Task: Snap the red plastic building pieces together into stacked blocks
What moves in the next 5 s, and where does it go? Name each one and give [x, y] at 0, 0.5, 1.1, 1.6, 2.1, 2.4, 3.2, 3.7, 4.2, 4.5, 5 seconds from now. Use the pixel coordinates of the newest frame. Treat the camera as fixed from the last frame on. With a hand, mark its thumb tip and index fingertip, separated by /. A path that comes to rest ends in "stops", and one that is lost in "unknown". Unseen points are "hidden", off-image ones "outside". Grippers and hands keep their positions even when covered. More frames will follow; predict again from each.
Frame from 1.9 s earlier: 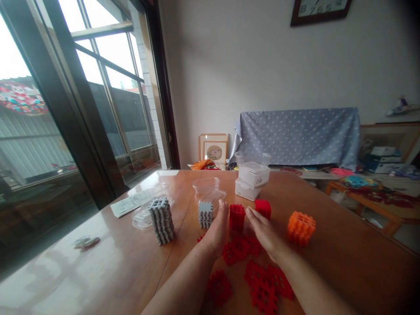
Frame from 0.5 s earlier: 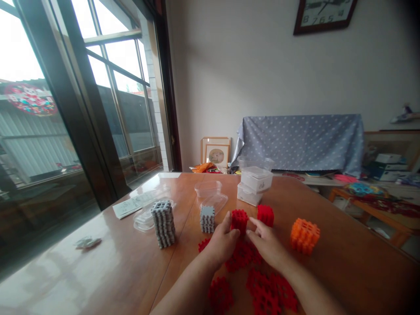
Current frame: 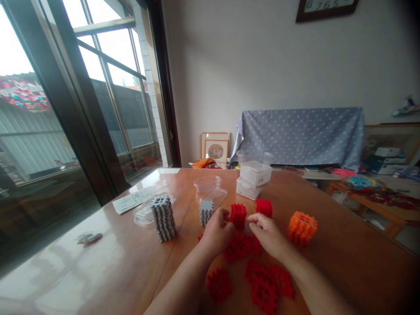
small red lattice piece: [241, 246] [242, 243] [232, 214] [238, 215] [241, 222] [237, 214] [235, 214] [236, 207] stops
left hand: [231, 227]/[231, 217] [245, 256]/[242, 244] [237, 219]/[234, 214] [238, 216]/[237, 220] [240, 222]/[236, 222] [234, 216]/[228, 216] [232, 215]/[229, 216] [220, 205]/[219, 210] [222, 206]/[224, 211] [221, 203]/[230, 208] [222, 203]/[230, 206]
right hand: [251, 225]/[246, 222] [246, 226]/[244, 226] [249, 217]/[244, 217] [249, 218]/[246, 221] [249, 216]/[248, 211] [242, 226]/[247, 208] [243, 220]/[245, 203] [239, 212]/[242, 202] [242, 212]/[245, 199] [244, 216]/[245, 209] [242, 213]/[244, 211]

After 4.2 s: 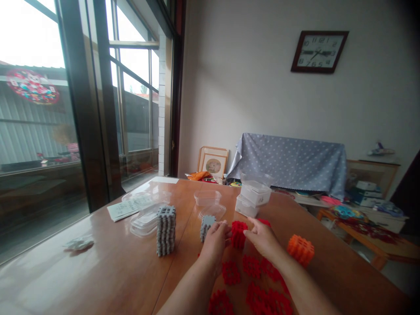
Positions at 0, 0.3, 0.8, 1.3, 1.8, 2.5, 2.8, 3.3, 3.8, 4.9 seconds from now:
small red lattice piece: [231, 272] [231, 272] [231, 272] [231, 272] [231, 272] [231, 272] [231, 273] [238, 248] [241, 232] [241, 228]
left hand: [228, 221]/[229, 227] [229, 219]/[234, 225] [229, 219]/[234, 223] [228, 219]/[233, 224] [229, 217]/[233, 220] [224, 215]/[233, 223] [224, 215]/[232, 224] [233, 223]/[234, 229] [237, 231]/[234, 234] [233, 226]/[231, 228]
right hand: [245, 230]/[247, 217] [247, 235]/[248, 228] [246, 231]/[246, 230] [247, 235]/[244, 234] [250, 236]/[246, 229] [241, 255]/[237, 254] [239, 284]/[227, 270] [244, 242]/[236, 243] [249, 236]/[249, 223] [251, 234]/[249, 233]

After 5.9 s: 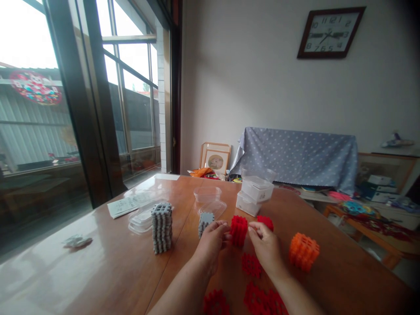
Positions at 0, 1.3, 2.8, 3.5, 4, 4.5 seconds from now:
small red lattice piece: [251, 265] [246, 250] [240, 228] [235, 234] [242, 221] [240, 220]
left hand: [230, 227]/[228, 226] [240, 257]/[245, 249] [234, 229]/[234, 230] [231, 226]/[229, 224] [229, 218]/[226, 223] [196, 204]/[197, 208]
right hand: [250, 228]/[249, 225] [247, 242]/[254, 256] [253, 230]/[249, 234] [243, 241]/[241, 238] [252, 229]/[251, 230] [247, 224]/[248, 225]

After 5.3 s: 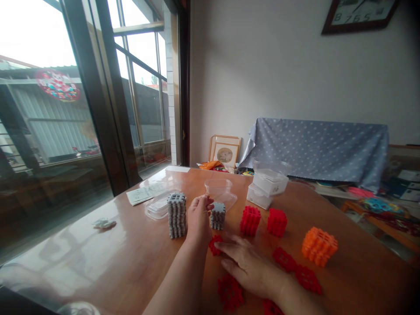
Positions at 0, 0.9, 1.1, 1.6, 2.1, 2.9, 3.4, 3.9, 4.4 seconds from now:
small red lattice piece: [216, 245] [241, 242] [250, 239] [255, 226] [249, 216] [255, 207] stops
pile of large red frame pieces: [272, 307] [272, 307] [272, 307] [272, 307] [272, 307] [272, 307] [272, 307] [272, 307] [288, 289]
left hand: [209, 195]/[209, 198] [233, 205]/[233, 211] [242, 213]/[240, 218] [250, 224]/[246, 225] [243, 218]/[239, 218] [240, 214]/[237, 215] [241, 213]/[237, 216] [263, 246]/[260, 246] [286, 307]/[288, 292]
right hand: [226, 262]/[215, 247] [245, 243]/[240, 250] [252, 231]/[246, 234] [263, 219]/[256, 216] [257, 224]/[257, 222] [263, 213]/[261, 213] [265, 213]/[264, 212] [273, 243]/[279, 254] [284, 238]/[291, 252]

